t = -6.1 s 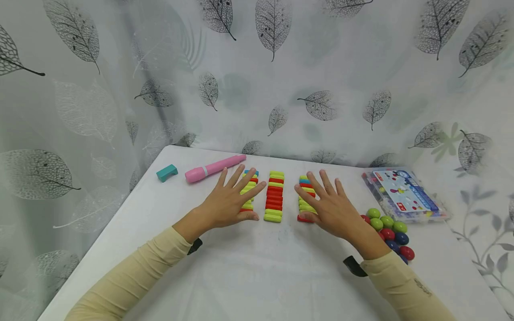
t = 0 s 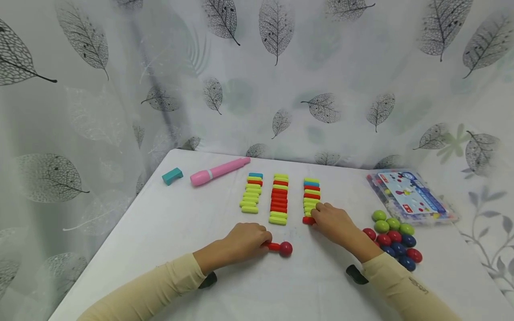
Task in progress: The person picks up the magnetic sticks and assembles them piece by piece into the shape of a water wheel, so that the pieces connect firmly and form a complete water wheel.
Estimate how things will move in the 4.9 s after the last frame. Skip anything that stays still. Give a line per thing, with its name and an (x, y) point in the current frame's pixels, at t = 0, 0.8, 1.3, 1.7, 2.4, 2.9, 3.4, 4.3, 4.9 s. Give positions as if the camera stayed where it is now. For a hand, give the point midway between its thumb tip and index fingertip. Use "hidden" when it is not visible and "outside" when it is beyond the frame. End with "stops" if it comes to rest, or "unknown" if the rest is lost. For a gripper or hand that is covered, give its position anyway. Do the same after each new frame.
red magnetic ball: (286, 249) (286, 249) (285, 249) (285, 249) (284, 255) (285, 254) (284, 253) (281, 259) (282, 258)
red magnetic stick: (309, 220) (299, 249) (299, 249) (302, 253) (301, 262) (302, 260) (301, 259) (295, 272) (297, 270)
yellow magnetic stick: (309, 215) (309, 215) (309, 215) (313, 216) (310, 224) (298, 246) (300, 245) (299, 258) (299, 256)
yellow magnetic stick: (309, 210) (309, 210) (309, 210) (309, 210) (309, 210) (309, 210) (309, 210) (301, 229) (289, 246)
right hand: (317, 226) (308, 255) (307, 255) (321, 218) (317, 229) (306, 249) (309, 235) (306, 231) (293, 248)

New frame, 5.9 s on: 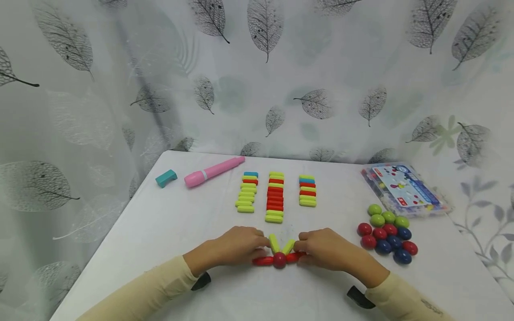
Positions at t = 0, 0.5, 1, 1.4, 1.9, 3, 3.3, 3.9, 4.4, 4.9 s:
red magnetic stick: (263, 261) (272, 276) (279, 281) (293, 283) (293, 283) (288, 278) stops
red magnetic stick: (293, 258) (293, 253) (289, 248) (278, 247) (277, 247) (272, 244) stops
yellow magnetic stick: (288, 247) (282, 246) (277, 250) (272, 259) (272, 259) (266, 256) stops
yellow magnetic stick: (275, 244) (273, 255) (269, 260) (271, 274) (271, 274) (266, 272) stops
yellow magnetic stick: (245, 210) (245, 210) (245, 210) (245, 210) (243, 209) (289, 242) (287, 247) (289, 245) (285, 250) (285, 250)
right hand: (300, 261) (298, 254) (296, 234) (276, 219) (251, 214) (294, 244) (292, 247) (270, 214) (246, 208) (246, 206)

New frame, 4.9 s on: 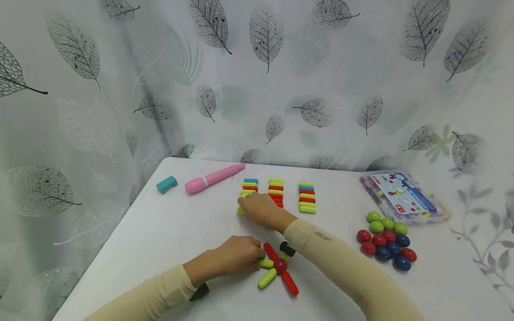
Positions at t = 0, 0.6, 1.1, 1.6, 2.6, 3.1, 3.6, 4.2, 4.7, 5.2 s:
yellow magnetic stick: (242, 211) (296, 248) (293, 263) (297, 268) stops
red magnetic ball: (363, 236) (363, 236) (363, 236) (364, 237) (296, 242) (293, 241) stops
green magnetic ball: (373, 218) (373, 218) (373, 218) (373, 218) (373, 218) (364, 214) (355, 211) (313, 266) stops
right hand: (246, 212) (297, 251) (299, 270) (358, 229) (292, 240) unknown

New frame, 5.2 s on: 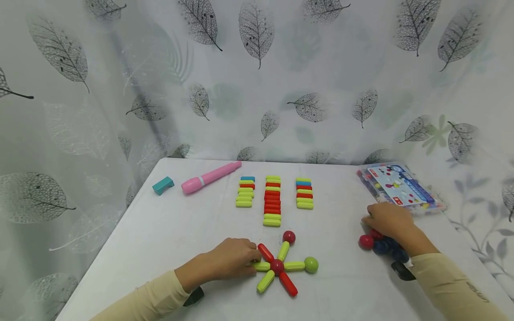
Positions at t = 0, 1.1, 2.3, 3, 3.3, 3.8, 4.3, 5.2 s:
green magnetic ball: (381, 214) (381, 214) hidden hidden hidden (318, 289) (302, 306) (300, 305)
left hand: (261, 271) (259, 268) (269, 249) (267, 253) stops
right hand: (370, 223) (258, 234) (371, 202) (379, 209) (377, 207) (317, 288) (301, 314) (296, 315)

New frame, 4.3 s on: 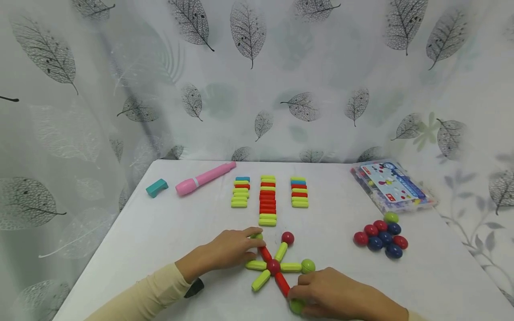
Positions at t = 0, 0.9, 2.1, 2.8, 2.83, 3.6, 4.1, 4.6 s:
red magnetic stick: (282, 284) (282, 284) (281, 276) (271, 274) (271, 274) (259, 264) (258, 259) (258, 257)
red magnetic stick: (265, 252) (265, 252) (264, 251) (272, 247) (273, 247) (290, 258) (291, 266) (291, 268)
yellow magnetic stick: (256, 265) (256, 265) (256, 265) (258, 254) (259, 253) (280, 245) (285, 251) (286, 251)
yellow magnetic stick: (261, 280) (261, 280) hidden (255, 266) (255, 265) (267, 246) (272, 245) (273, 244)
yellow magnetic stick: (281, 251) (281, 251) (281, 251) (287, 258) (287, 259) (286, 276) (281, 281) (279, 281)
yellow magnetic stick: (291, 267) (291, 267) (291, 267) (287, 276) (287, 277) (270, 279) (264, 278) (262, 276)
red magnetic ball: (288, 238) (288, 238) (287, 239) (300, 251) (301, 252) (299, 293) (289, 303) (286, 303)
green magnetic ball: (308, 266) (308, 266) (308, 267) (303, 288) (302, 289) (265, 301) (253, 295) (250, 291)
green magnetic ball: (257, 237) (258, 236) (256, 238) (273, 232) (274, 232) (307, 254) (310, 269) (308, 272)
green magnetic ball: (297, 305) (295, 305) (296, 305) (274, 311) (273, 311) (244, 266) (242, 256) (243, 252)
red magnetic ball: (361, 238) (361, 238) (361, 238) (361, 238) (361, 238) (361, 238) (359, 239) (339, 233)
left hand: (263, 255) (263, 255) (293, 312) (276, 317) (275, 316) (247, 273) (245, 260) (247, 256)
right hand: (297, 312) (292, 314) (291, 244) (300, 255) (301, 257) (302, 294) (354, 237) (341, 238)

